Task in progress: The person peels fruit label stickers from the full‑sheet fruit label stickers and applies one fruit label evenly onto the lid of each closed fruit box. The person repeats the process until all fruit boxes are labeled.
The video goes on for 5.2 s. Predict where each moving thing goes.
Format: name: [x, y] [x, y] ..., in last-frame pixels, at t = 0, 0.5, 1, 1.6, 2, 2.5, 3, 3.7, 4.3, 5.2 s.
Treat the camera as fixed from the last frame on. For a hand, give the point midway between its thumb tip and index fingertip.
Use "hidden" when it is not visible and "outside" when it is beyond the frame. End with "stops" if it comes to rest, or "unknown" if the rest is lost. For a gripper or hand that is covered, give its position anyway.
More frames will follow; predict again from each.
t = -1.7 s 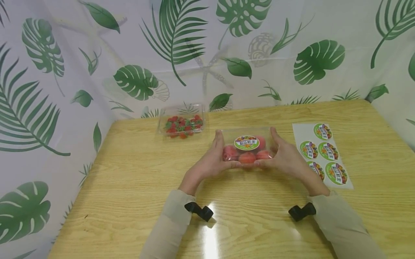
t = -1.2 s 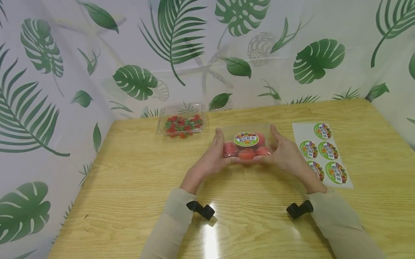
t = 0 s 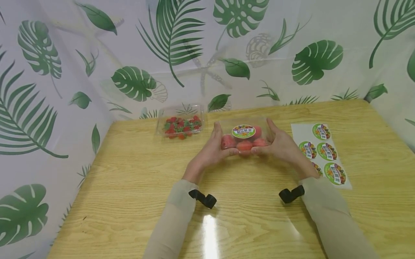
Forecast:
clear plastic box of peaches with label: [244, 137] [243, 132] [242, 127] [241, 122] [241, 120] [240, 118] stops
left hand: [232, 134] [232, 129] [232, 124] [232, 120] [231, 119] [230, 117] [230, 116] stops
right hand: [261, 132] [260, 127] [259, 121] [257, 118] [257, 116] [256, 114] [256, 114] [257, 113] [256, 112] [257, 109]

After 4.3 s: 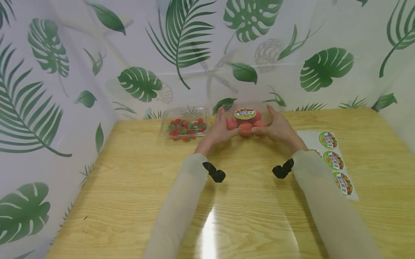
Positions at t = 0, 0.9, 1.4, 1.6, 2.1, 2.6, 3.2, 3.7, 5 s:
left hand: [236, 118] [236, 117] [235, 119] [234, 118] [232, 121] [236, 138] [229, 143] unknown
right hand: [262, 117] [264, 114] [268, 115] [271, 114] [274, 118] [266, 136] [260, 143] [257, 147] [249, 154]

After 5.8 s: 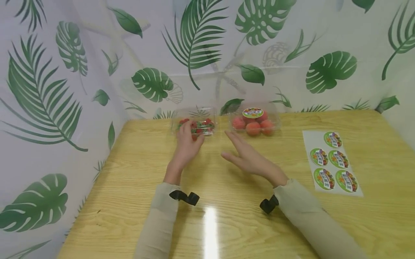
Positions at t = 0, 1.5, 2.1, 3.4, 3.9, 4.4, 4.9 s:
left hand: [206, 127] [185, 127] stops
right hand: [229, 140] [214, 126] [214, 126] [216, 124] [217, 124] [218, 126] [219, 128]

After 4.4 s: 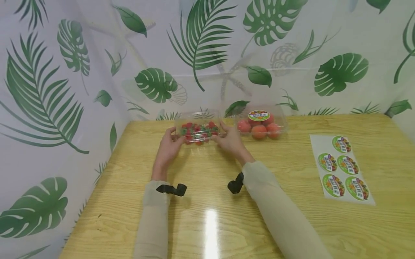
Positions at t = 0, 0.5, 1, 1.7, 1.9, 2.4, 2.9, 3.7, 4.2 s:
clear plastic box of strawberries: [199, 129] [200, 131] [201, 133] [201, 134] [201, 135] [201, 135] [201, 135] [202, 138] [203, 140]

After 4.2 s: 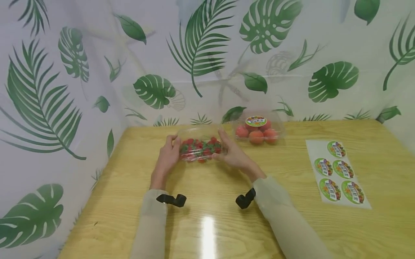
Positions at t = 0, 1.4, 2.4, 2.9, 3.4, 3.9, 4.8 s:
clear plastic box of strawberries: [200, 145] [203, 151] [207, 156] [208, 158] [209, 159] [212, 161] [218, 163]
left hand: [188, 135] [188, 139] [190, 147] [191, 148] [192, 149] [194, 150] [201, 152]
right hand: [222, 140] [226, 147] [230, 152] [232, 153] [234, 154] [236, 156] [242, 159]

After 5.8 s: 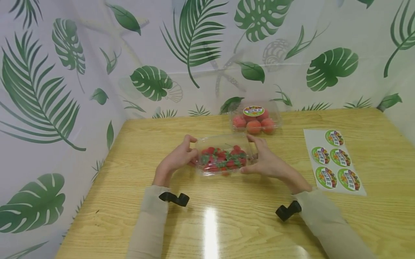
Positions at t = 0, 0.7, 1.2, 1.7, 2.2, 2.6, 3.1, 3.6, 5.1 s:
clear plastic box of strawberries: [223, 155] [231, 156] [236, 156] [242, 156] [248, 156] [251, 156] [254, 156] [257, 156] [258, 155]
left hand: [205, 145] [212, 143] [217, 143] [223, 144] [228, 147] [231, 150] [234, 149] [236, 149] [238, 149]
right hand: [247, 150] [254, 150] [259, 150] [265, 151] [272, 151] [275, 151] [279, 151] [281, 151] [284, 151]

